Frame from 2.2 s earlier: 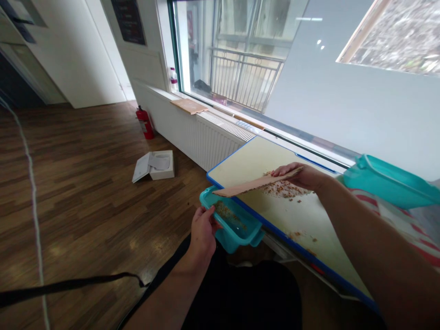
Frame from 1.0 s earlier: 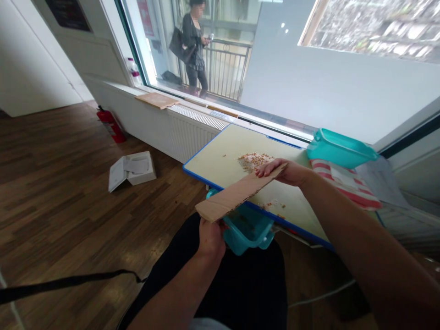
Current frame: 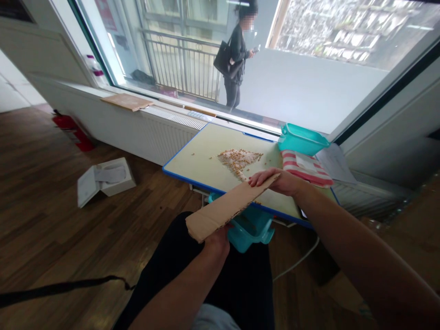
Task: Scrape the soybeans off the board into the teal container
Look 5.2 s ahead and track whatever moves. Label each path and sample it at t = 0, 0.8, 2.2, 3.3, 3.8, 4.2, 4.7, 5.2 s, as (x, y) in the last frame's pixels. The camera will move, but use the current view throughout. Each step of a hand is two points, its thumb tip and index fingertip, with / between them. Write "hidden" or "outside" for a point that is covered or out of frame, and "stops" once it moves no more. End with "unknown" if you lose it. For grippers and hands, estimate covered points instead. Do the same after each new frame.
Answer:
brown cardboard strip: (232, 204) (299, 176) (272, 148) (271, 172) (264, 174) (256, 176) (245, 177) (232, 174)
teal plastic container: (247, 226) (238, 219) (233, 215) (232, 216) (232, 216) (228, 216) (221, 212) (211, 207)
pile of soybeans: (239, 160) (239, 160) (239, 160) (236, 159) (236, 162) (234, 162) (229, 163) (226, 163)
left hand: (225, 205)/(223, 206) (225, 204)/(222, 207) (220, 204)/(218, 206) (220, 205)/(216, 209) (220, 204)/(217, 209) (220, 205)/(217, 210) (214, 204)/(211, 208) (205, 202)/(203, 208)
right hand: (263, 187)/(257, 186) (306, 199)/(307, 197) (278, 163)/(280, 164) (276, 192)/(278, 189) (268, 197)/(268, 196) (258, 201)/(258, 200) (248, 203)/(247, 203) (235, 201)/(236, 193)

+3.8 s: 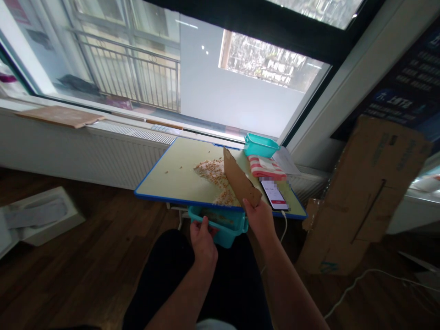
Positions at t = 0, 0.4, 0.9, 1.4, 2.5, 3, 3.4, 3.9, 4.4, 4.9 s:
brown cardboard strip: (239, 180) (234, 183) (225, 186) (214, 185) (186, 128) (184, 142) (182, 148) (179, 158) (179, 166) (181, 174)
teal plastic container: (219, 224) (216, 225) (208, 223) (198, 221) (184, 218) (175, 216) (158, 222) (157, 220) (162, 222) (169, 220)
pile of soybeans: (214, 173) (212, 174) (208, 174) (205, 175) (210, 173) (210, 173) (210, 173) (210, 173) (210, 173) (205, 180)
left hand: (207, 216)/(203, 221) (206, 217)/(204, 222) (200, 217)/(198, 222) (192, 217)/(190, 224) (170, 216)/(170, 220) (154, 217)/(155, 222) (133, 223)/(132, 230) (129, 222)/(130, 228) (134, 222)/(135, 227) (141, 219)/(140, 225)
right hand: (246, 199)/(246, 198) (240, 204)/(239, 203) (232, 208)/(230, 209) (221, 209)/(220, 202) (198, 136)/(200, 134) (195, 144)/(195, 142) unknown

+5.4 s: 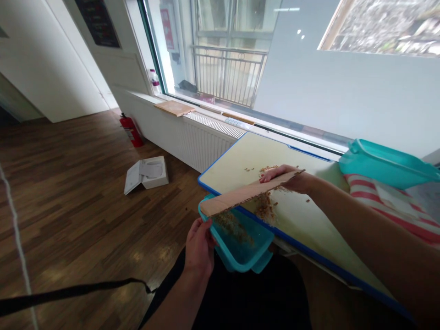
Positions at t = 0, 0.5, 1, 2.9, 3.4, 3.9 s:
brown cardboard strip: (250, 192) (257, 204) (264, 216) (354, 203) outside (434, 302)
teal plastic container: (238, 236) (256, 247) (272, 258) (325, 295) (326, 293) (323, 288)
pile of soybeans: (267, 197) (272, 182) (280, 180) stops
left hand: (213, 219)/(209, 224) (231, 227)/(226, 228) (246, 237)/(242, 237) (303, 267)/(293, 267) (306, 271)/(297, 272) (306, 270)/(297, 271)
right hand: (278, 185)/(266, 183) (290, 193)/(279, 190) (301, 205)/(286, 202) (405, 238)/(386, 218) outside outside

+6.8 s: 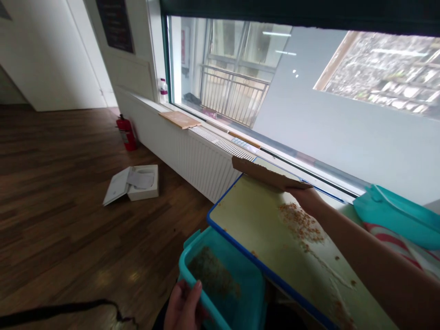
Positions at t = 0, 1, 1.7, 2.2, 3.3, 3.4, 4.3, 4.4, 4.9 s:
brown cardboard strip: (268, 175) (264, 202) (268, 229) (274, 254) outside outside (416, 244) (425, 238) (343, 203)
teal plastic container: (222, 280) (222, 272) (232, 284) (255, 312) outside outside outside outside outside
left hand: (199, 280)/(193, 284) (196, 254)/(192, 259) (205, 267)/(200, 272) (224, 280)/(218, 280) outside outside outside outside outside/(281, 329)
right hand: (284, 188)/(284, 184) (280, 210)/(272, 202) (294, 234)/(281, 223) (308, 244)/(293, 240) outside/(336, 316) outside/(338, 320) unknown

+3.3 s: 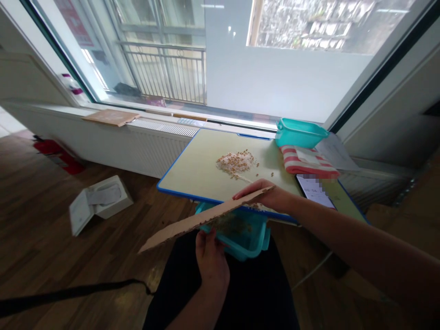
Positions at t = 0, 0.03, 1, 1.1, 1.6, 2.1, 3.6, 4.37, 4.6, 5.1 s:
brown cardboard strip: (205, 217) (205, 218) (280, 144) (285, 139) (256, 138) (261, 152) (263, 175) (265, 182) (265, 183) (271, 189)
teal plastic container: (236, 232) (236, 233) (245, 232) (246, 232) (243, 231) (237, 230) (250, 235) (252, 234) (249, 230) (242, 228)
left hand: (215, 228)/(211, 230) (216, 229)/(212, 231) (230, 227)/(227, 227) (229, 226)/(226, 227) (225, 225)/(222, 226) (220, 224)/(218, 225) (235, 229)/(231, 233) (239, 229)/(235, 233) (238, 227)/(234, 231) (234, 225)/(230, 229)

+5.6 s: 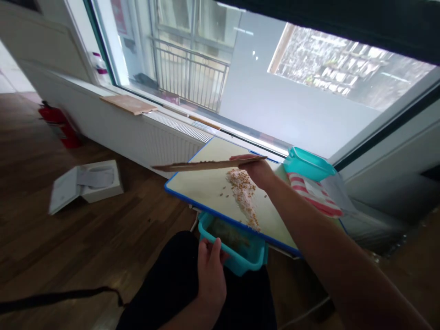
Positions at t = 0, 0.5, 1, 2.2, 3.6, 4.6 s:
brown cardboard strip: (210, 165) (209, 190) (221, 197) (236, 225) (243, 236) (253, 254)
teal plastic container: (233, 245) (226, 240) (234, 242) (255, 257) (262, 259) hidden
left hand: (219, 238)/(217, 239) (210, 239)/(210, 239) (218, 241)/(218, 243) (233, 246)/(229, 244) (241, 246)/(235, 240) unknown
right hand: (240, 168)/(235, 163) (230, 180)/(226, 180) (242, 190)/(238, 190) (266, 211)/(258, 209) (275, 220)/(267, 218) (289, 232)/(281, 231)

